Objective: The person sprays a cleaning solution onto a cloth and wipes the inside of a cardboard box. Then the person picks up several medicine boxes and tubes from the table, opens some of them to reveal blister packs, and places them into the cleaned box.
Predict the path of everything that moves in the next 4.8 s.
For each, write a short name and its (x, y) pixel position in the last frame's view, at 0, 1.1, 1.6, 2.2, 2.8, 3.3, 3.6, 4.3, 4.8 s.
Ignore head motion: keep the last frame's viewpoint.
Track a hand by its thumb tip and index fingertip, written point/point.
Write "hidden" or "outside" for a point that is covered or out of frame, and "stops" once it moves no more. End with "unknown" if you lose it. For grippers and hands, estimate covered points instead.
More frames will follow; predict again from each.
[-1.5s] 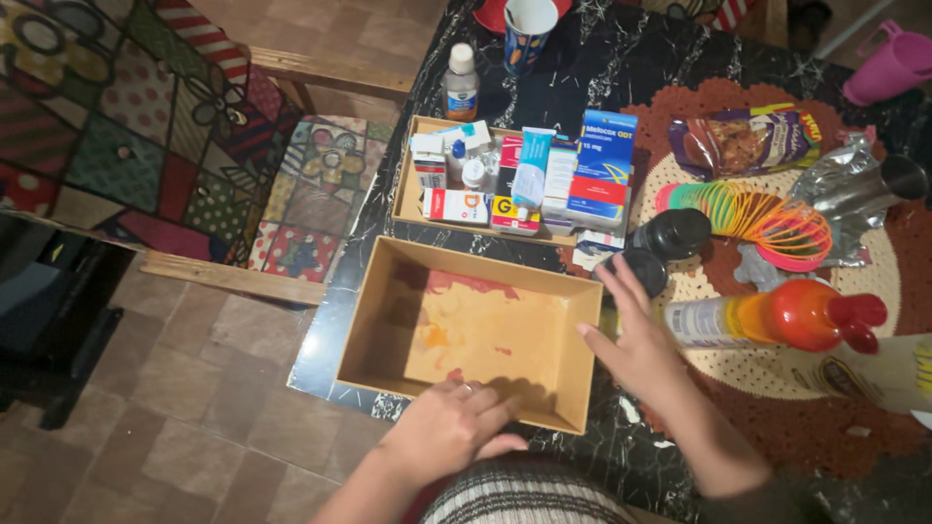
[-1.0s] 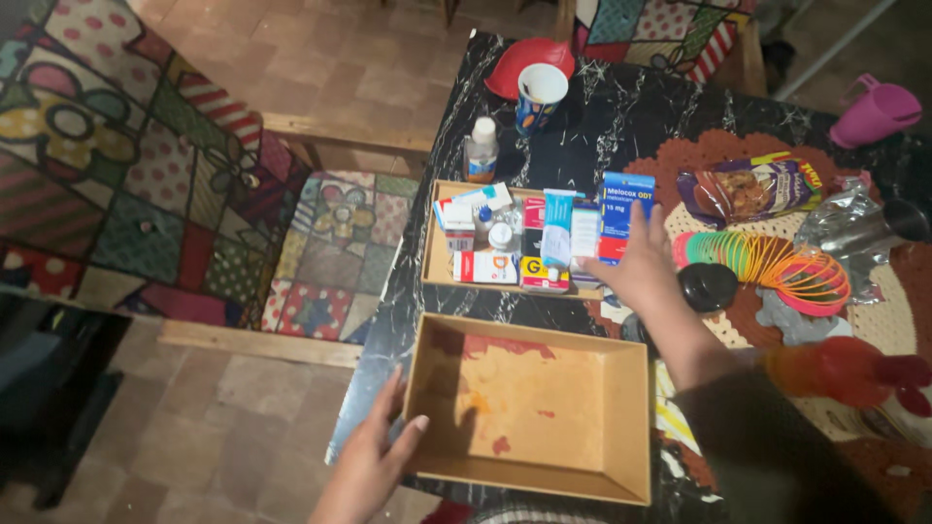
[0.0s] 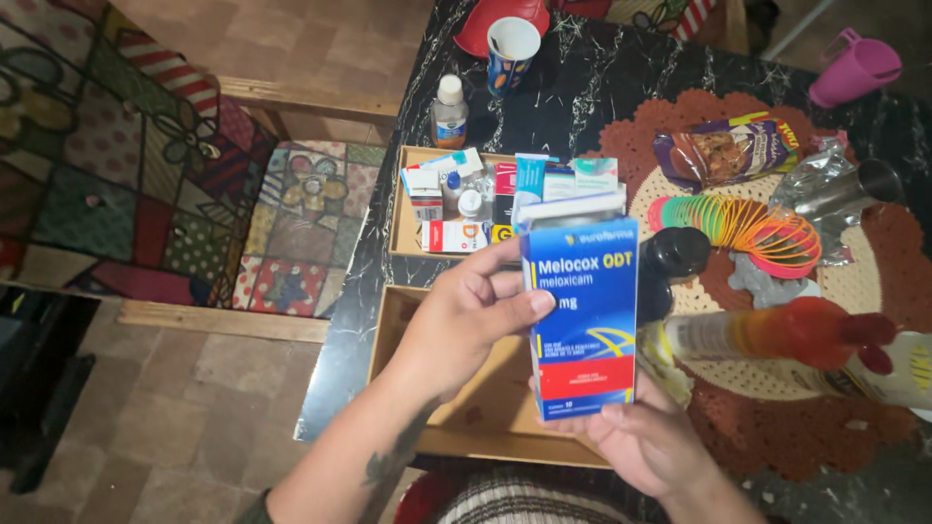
blue Melocox ODT medicine box: (582, 320) (514, 399) (448, 315) (474, 294) (438, 313) (445, 315) (448, 319) (461, 335) (491, 336)
yellow and white cloth: (663, 364) (643, 370) (510, 365) (480, 322) (674, 374) (678, 393) (675, 366) (626, 390) (626, 390)
left hand: (546, 303)/(554, 250) (457, 357)/(450, 363) (413, 280)/(465, 268) (424, 303)/(499, 277) (342, 261)/(459, 233) (347, 261)/(467, 232) (347, 265)/(467, 235) (369, 281)/(481, 261) (403, 282)/(521, 283)
right hand: (612, 402)/(573, 344) (654, 422)/(640, 380) (542, 420)/(522, 352) (508, 374)/(487, 308) (678, 402)/(688, 375) (709, 404)/(697, 371) (674, 386)/(668, 365) (611, 358)/(607, 356) (494, 491)/(488, 357)

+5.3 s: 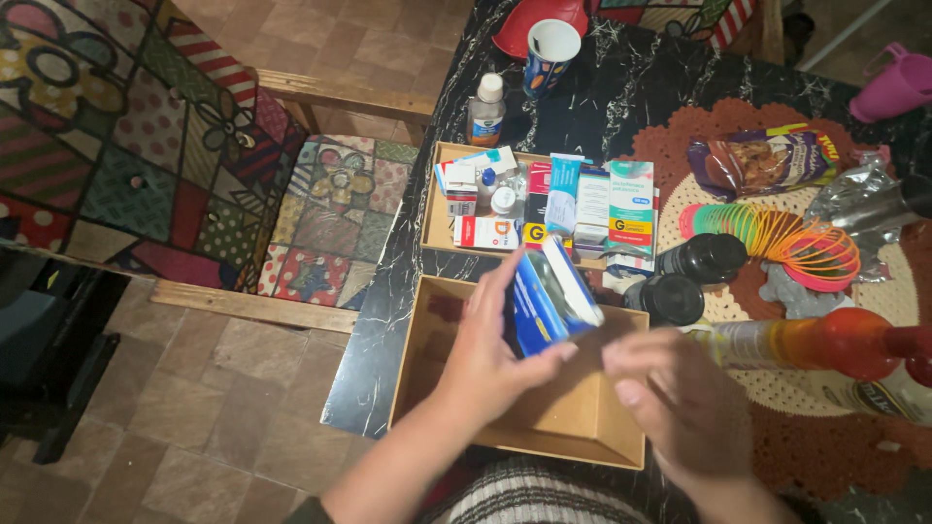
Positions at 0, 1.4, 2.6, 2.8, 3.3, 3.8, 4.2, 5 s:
blue Melocox ODT medicine box: (550, 303) (555, 351) (543, 314) stops
silver blister pack: hidden (608, 330) (581, 364) (579, 366) (635, 435) (629, 448) (601, 396) (673, 358)
left hand: (558, 345)/(517, 252) (580, 409)/(552, 301) (531, 306)/(553, 302) (547, 311)/(556, 317) (597, 352)/(590, 364) (577, 351)/(585, 383) (570, 333)/(567, 341) (619, 408)/(641, 386)
right hand: (615, 386)/(613, 370) (645, 337)/(640, 342) (585, 436)/(610, 426) (614, 458)/(624, 426) (647, 347)/(635, 352) (676, 374)/(654, 371) (646, 394)/(657, 352) (687, 375)/(718, 354)

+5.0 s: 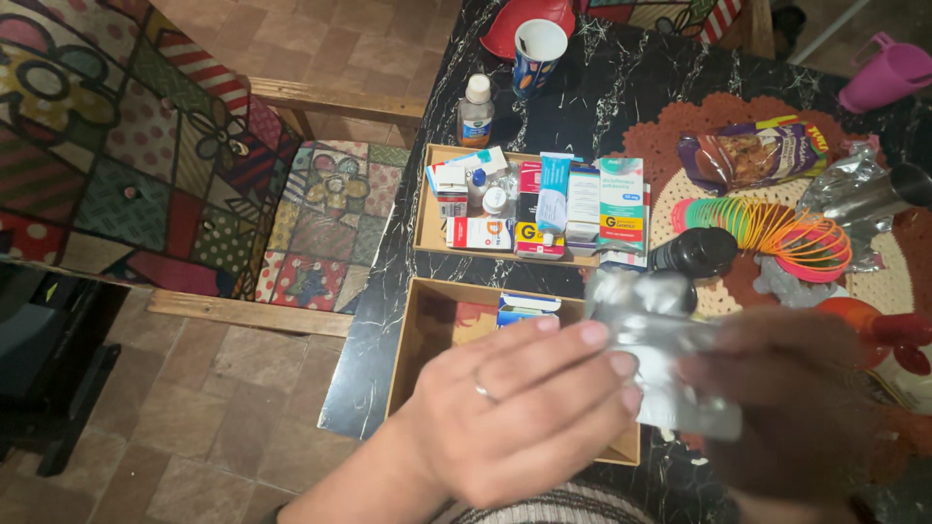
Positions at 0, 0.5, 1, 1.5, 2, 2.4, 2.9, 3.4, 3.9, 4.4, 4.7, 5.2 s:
silver blister pack: (663, 354) (693, 305) (670, 298) (578, 280) (641, 257) (629, 220) (659, 236) (661, 241) (650, 245) (650, 242) (642, 248) (662, 267)
left hand: (607, 405)/(627, 383) (590, 392)/(603, 383) (578, 382)/(566, 324) (626, 370)/(629, 333) (581, 312)/(577, 289) (556, 303)/(545, 317) (569, 311)/(567, 320) (579, 307)/(580, 317) (582, 305)/(563, 333) (583, 307)/(565, 337) (580, 308)/(559, 338) (567, 329)/(541, 289)
right hand: (679, 370)/(709, 348) (696, 363)/(715, 373) (681, 347)/(693, 368) (578, 342)/(615, 288) (641, 311)/(614, 259) (671, 361)/(679, 314) (676, 334)/(679, 323) (686, 347)/(751, 317) (679, 345)/(750, 324) (675, 333)/(730, 307) (667, 333)/(708, 309) (675, 283)/(660, 244)

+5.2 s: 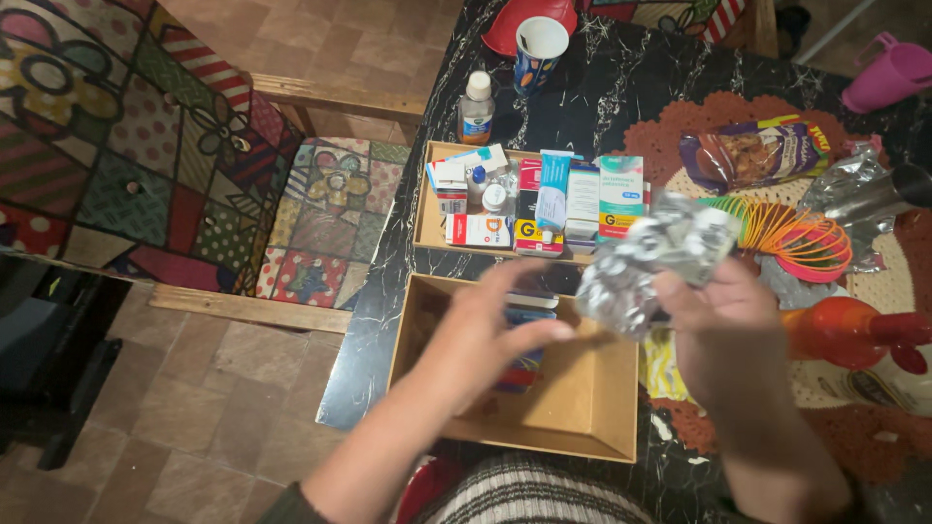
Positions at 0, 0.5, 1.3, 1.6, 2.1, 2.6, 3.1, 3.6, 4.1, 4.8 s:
blue Melocox ODT medicine box: (524, 342) (534, 335) (552, 328) (558, 331) (612, 364) (685, 364) (862, 413) (894, 427) (893, 449) (877, 461)
silver blister pack: (655, 265) (638, 329) (616, 440) (587, 417) (604, 384) (651, 390) (730, 373) hidden hidden hidden
left hand: (561, 325)/(535, 286) (515, 335)/(493, 310) (499, 373)/(540, 332) (514, 381)/(555, 347) (543, 399)/(586, 357) (606, 399)/(664, 361) (693, 378)/(719, 353) (739, 384)/(752, 374) (770, 385)/(758, 383) (795, 391)/(758, 385)
right hand: (667, 281)/(653, 242) (633, 354)/(629, 320) (661, 490)/(662, 482) (585, 457)/(602, 441) (612, 405)/(630, 375) (667, 400)/(675, 385) (712, 429)/(800, 386) (739, 414)/(776, 391) (773, 412)/(760, 394) (773, 445)/(785, 421)

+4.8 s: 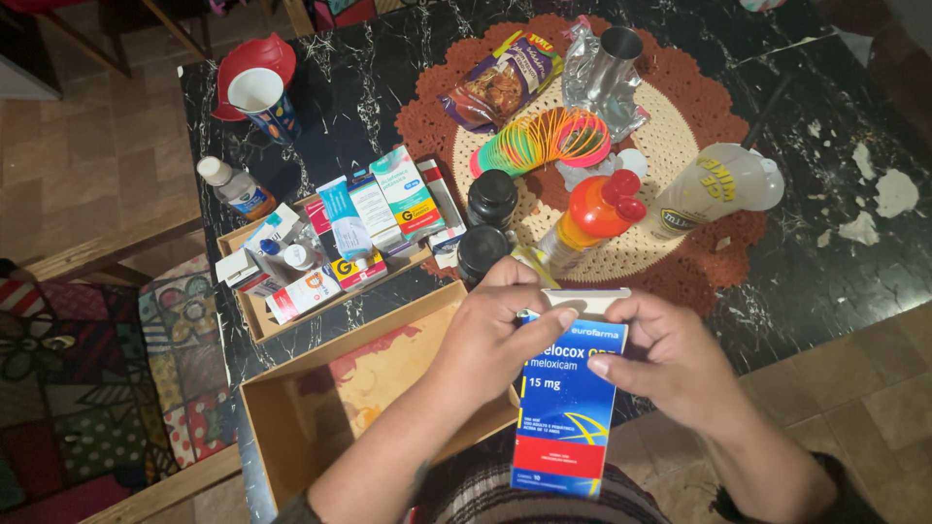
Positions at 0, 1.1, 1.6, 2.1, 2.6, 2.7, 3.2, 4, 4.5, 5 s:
blue Melocox ODT medicine box: (568, 393) (314, 522) stops
white and teal diclofenac box: (406, 194) (406, 194) (425, 193) (344, 346) (369, 398) (380, 409) (384, 425) (415, 455) (404, 447) (412, 434)
left hand: (569, 319)/(549, 326) (382, 403)/(392, 393) (344, 451)/(352, 436) (292, 370)/(315, 325) (378, 457)/(335, 339) (390, 466)/(342, 348) (393, 467)/(355, 377) (412, 514)/(418, 406) (409, 504)/(411, 398) (416, 486)/(407, 388)
right hand: (598, 364)/(600, 335) (459, 281)/(463, 239) (428, 242)/(427, 185) (385, 426)/(373, 307) (463, 382)/(445, 331) (470, 371)/(456, 331) (432, 419)/(405, 394) (442, 437)/(432, 419) (433, 457)/(413, 407) (434, 432)/(430, 416)

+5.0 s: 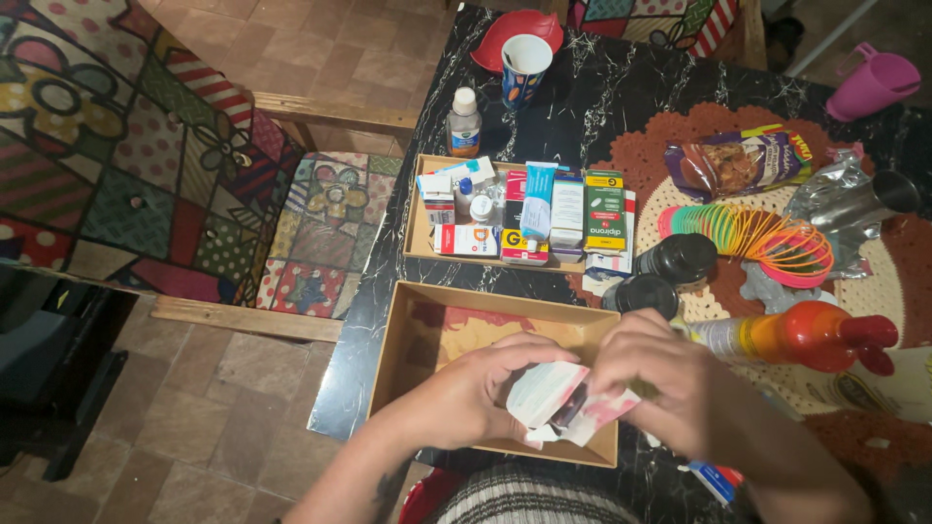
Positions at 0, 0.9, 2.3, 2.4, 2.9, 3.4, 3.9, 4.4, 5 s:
white and teal diclofenac box: (565, 402) (553, 373) (592, 376) (591, 377) (590, 374) (587, 371) (594, 380) (576, 362) (575, 350)
left hand: (530, 447)/(569, 362) (563, 383)/(519, 323) (575, 409)/(585, 401) (576, 408)/(585, 400) (576, 408)/(586, 397) (570, 403)/(582, 393) (569, 406)/(578, 388) (567, 406)/(573, 393) (558, 404)/(554, 410)
right hand: (599, 413)/(604, 397) (579, 418)/(601, 358) (606, 461)/(636, 472) (606, 463)/(633, 473) (608, 471)/(632, 476) (608, 473)/(621, 475) (605, 471)/(621, 474) (608, 460)/(625, 467) (608, 458)/(618, 471)

